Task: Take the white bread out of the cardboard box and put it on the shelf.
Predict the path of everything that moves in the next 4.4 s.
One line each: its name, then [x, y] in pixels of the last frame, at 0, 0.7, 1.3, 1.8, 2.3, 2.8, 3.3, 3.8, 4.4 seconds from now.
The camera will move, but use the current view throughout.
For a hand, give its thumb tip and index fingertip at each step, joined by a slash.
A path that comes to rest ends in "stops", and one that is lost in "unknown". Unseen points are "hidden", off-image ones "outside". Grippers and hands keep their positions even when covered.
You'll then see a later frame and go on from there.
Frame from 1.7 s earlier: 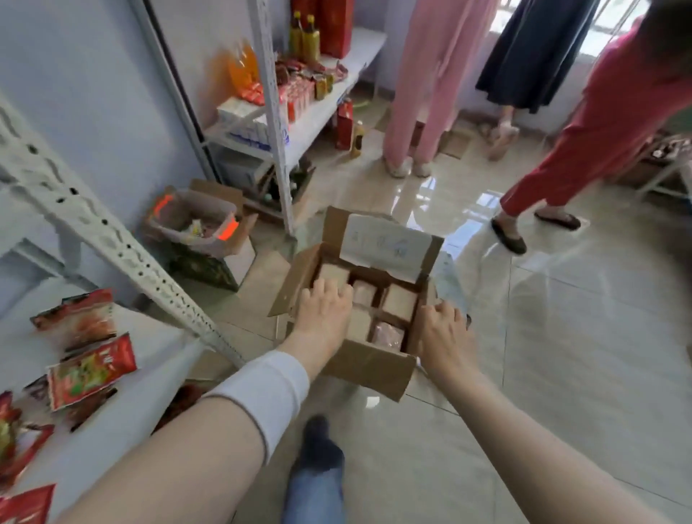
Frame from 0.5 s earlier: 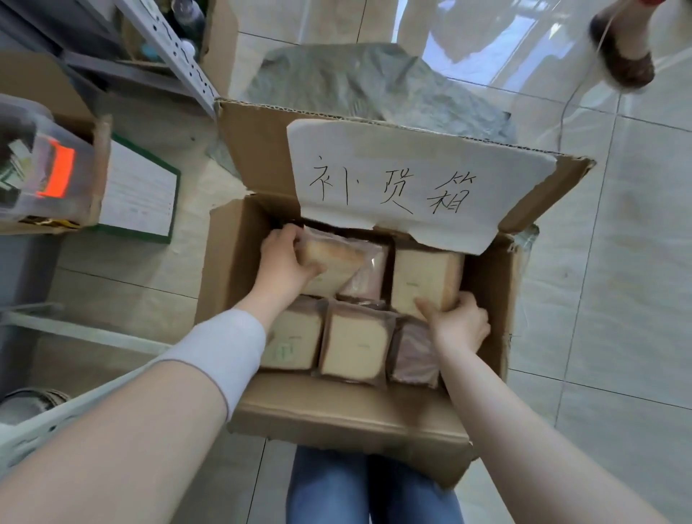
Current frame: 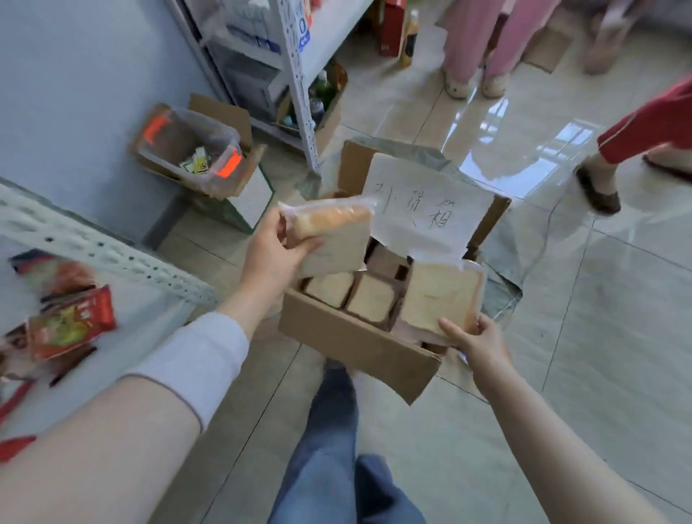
packaged white bread slice with green sachet: [329, 287] [329, 287] [329, 287] [329, 287] [329, 287] [329, 287] [329, 287] [337, 286] [300, 250]
packaged white bread slice: [372, 298] [372, 298] [372, 298] [372, 298] [372, 298] [372, 298] [372, 298] [370, 298] [389, 288]

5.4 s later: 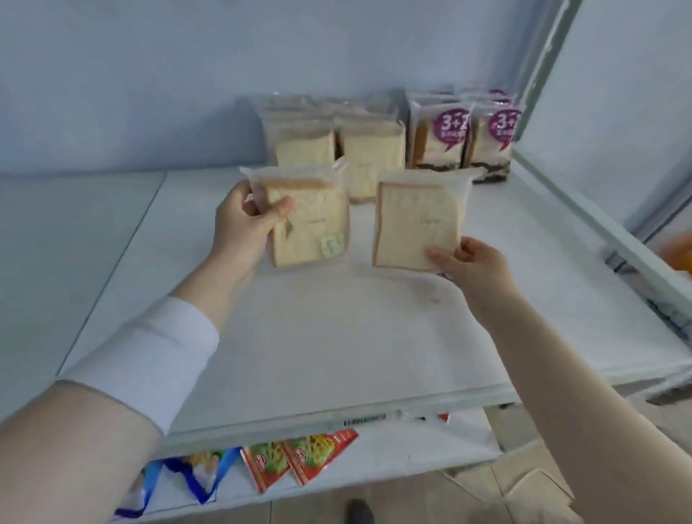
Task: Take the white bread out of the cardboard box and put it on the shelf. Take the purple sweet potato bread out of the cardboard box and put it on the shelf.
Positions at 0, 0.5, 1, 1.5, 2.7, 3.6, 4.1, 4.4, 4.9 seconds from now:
packaged white bread slice with green sachet: [308, 221] [304, 185] [305, 177] stops
packaged white bread slice: [417, 225] [378, 181] stops
packaged purple swirl bread slice: hidden hidden hidden hidden outside outside [258, 328] [126, 211] [163, 153]
packaged purple swirl bread slice: hidden hidden hidden hidden outside outside [450, 373] [224, 199] [214, 148]
left hand: [291, 200]/[277, 187] [290, 167]/[271, 163] [347, 220]/[335, 182] outside outside outside [225, 291]/[208, 261] [105, 195]/[83, 171] [146, 143]/[133, 124]
right hand: [426, 252]/[433, 246] [384, 197]/[405, 186] [439, 245]/[468, 214] outside outside outside [461, 395]/[462, 382] [243, 223]/[265, 215] [232, 163]/[248, 158]

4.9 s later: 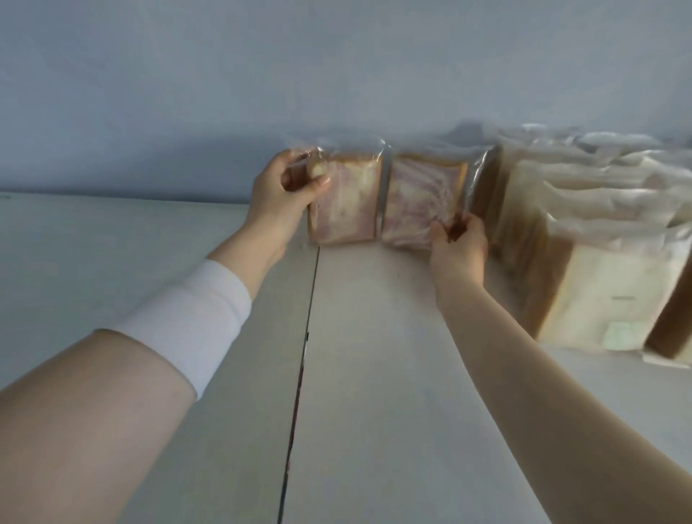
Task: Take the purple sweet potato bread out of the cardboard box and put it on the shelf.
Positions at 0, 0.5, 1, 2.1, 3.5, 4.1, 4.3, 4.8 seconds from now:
packaged purple swirl bread slice: [346, 199] [355, 181] [348, 158] stops
packaged purple swirl bread slice: [423, 201] [427, 188] [432, 172] stops
packaged purple swirl bread slice: outside outside outside outside hidden hidden outside [358, 200]
packaged purple swirl bread slice: outside outside outside outside outside hidden outside [441, 210]
left hand: [323, 180]/[311, 151] [339, 168]/[308, 143] [356, 309]/[355, 256] unknown
right hand: [433, 221]/[449, 212] [435, 207]/[465, 197] [466, 317]/[479, 265] unknown

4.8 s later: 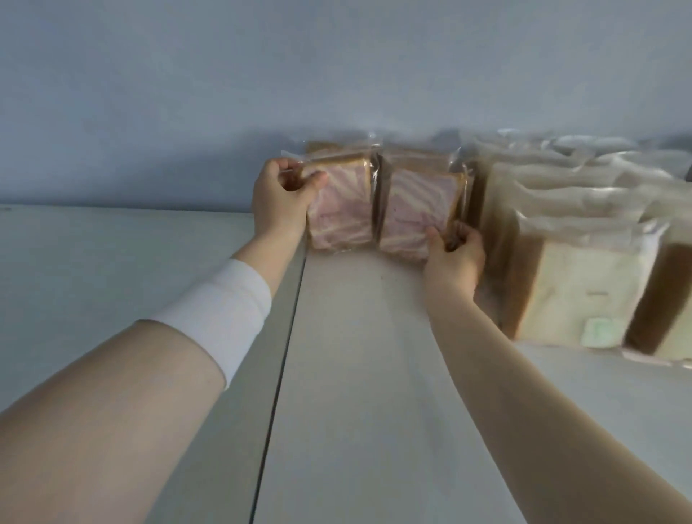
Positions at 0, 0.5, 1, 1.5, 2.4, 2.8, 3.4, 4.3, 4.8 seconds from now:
packaged purple swirl bread slice: [341, 204] [336, 197] [335, 176] stops
packaged purple swirl bread slice: [419, 212] [420, 210] [420, 182] stops
packaged purple swirl bread slice: hidden hidden hidden hidden outside outside hidden [341, 302] [342, 215]
packaged purple swirl bread slice: hidden hidden hidden hidden outside outside hidden [487, 344] [421, 222]
left hand: [322, 175]/[299, 169] [321, 183]/[281, 162] [633, 515]/[654, 442] unknown
right hand: [431, 228]/[449, 224] [425, 239]/[477, 211] outside unknown

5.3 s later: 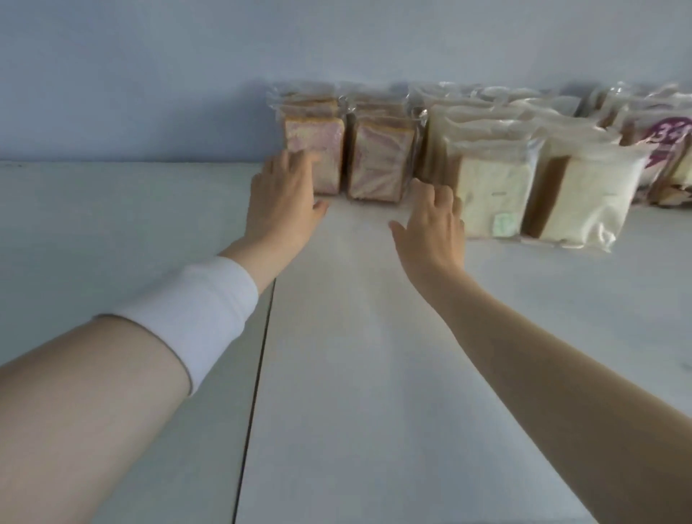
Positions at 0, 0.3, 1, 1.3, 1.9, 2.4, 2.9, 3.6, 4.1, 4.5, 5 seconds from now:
packaged purple swirl bread slice: outside outside outside outside outside outside outside [356, 298] [320, 182] [320, 174] [309, 155]
packaged purple swirl bread slice: outside outside outside outside outside outside outside [514, 339] [385, 180] [384, 179] [384, 165]
left hand: [324, 197]/[306, 157] [494, 309]/[511, 267] outside outside outside outside outside [350, 297]/[318, 265] [309, 159]/[290, 147] [307, 155]/[270, 134] [664, 380]/[691, 343]
right hand: [395, 217]/[416, 177] [630, 366]/[630, 300] outside outside outside outside outside [520, 374]/[532, 380] [390, 191]/[413, 201] [386, 197]/[432, 176] outside

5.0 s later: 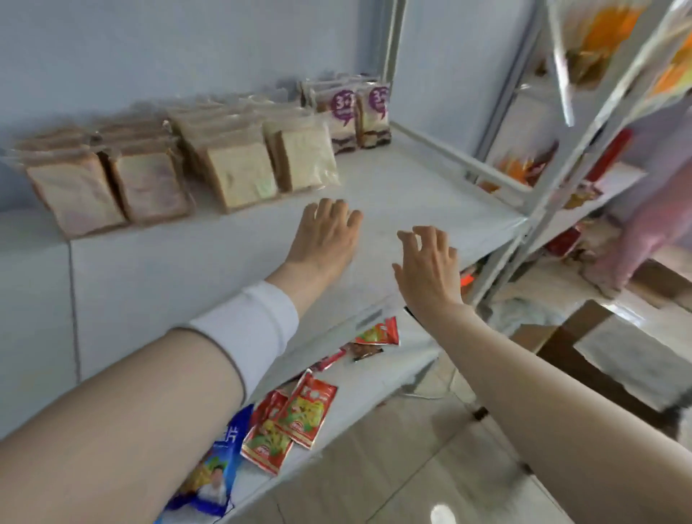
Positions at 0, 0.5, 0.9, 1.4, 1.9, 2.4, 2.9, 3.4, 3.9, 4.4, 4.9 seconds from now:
packaged purple swirl bread slice: [553, 389] [553, 389] [553, 389] [542, 395] [560, 388] [589, 326] [372, 252] [108, 226] [100, 208] [124, 237] [124, 237]
packaged purple swirl bread slice: [618, 425] [618, 425] [618, 425] [617, 429] [614, 426] [656, 361] [478, 251] [185, 198] [157, 188] [172, 193] [189, 199]
left hand: [344, 236]/[352, 213] [635, 364]/[636, 354] [600, 372]/[589, 355] [549, 386]/[536, 366] [571, 384]/[561, 370] [595, 317]/[585, 303] [361, 235]/[345, 216] [75, 208]/[42, 192] [70, 186]/[25, 171] [200, 191]/[168, 152] [203, 254]/[165, 226]
right hand: [396, 259]/[401, 228] outside [662, 425]/[676, 425] [616, 435]/[638, 446] [610, 422]/[618, 441] [660, 377]/[650, 376] [489, 280]/[483, 272] [205, 224]/[219, 214] [181, 204]/[202, 197] [322, 225]/[331, 194] [337, 251]/[341, 221]

